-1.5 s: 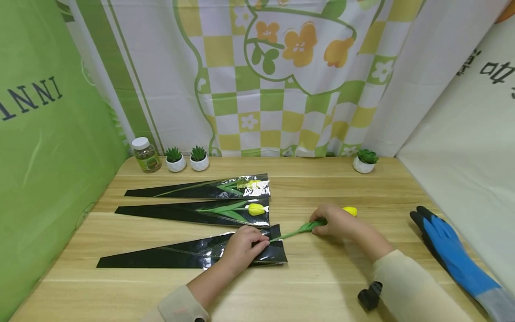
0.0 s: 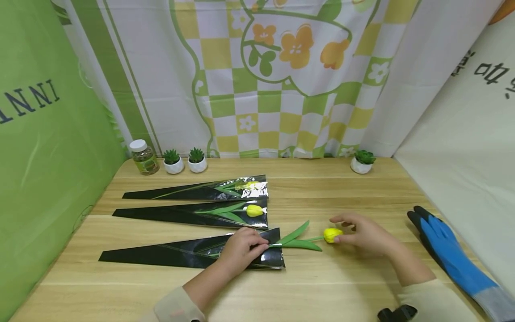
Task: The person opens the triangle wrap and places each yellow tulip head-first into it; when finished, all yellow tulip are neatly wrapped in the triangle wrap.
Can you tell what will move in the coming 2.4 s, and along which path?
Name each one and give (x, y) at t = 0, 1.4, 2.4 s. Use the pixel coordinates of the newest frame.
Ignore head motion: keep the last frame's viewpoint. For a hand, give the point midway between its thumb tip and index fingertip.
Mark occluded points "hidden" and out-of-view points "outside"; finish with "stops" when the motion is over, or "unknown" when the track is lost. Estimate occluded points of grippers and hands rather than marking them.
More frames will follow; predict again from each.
yellow tulip with green stem: (288, 242) (270, 249) (264, 249)
right hand: (332, 229) (294, 246) (274, 249)

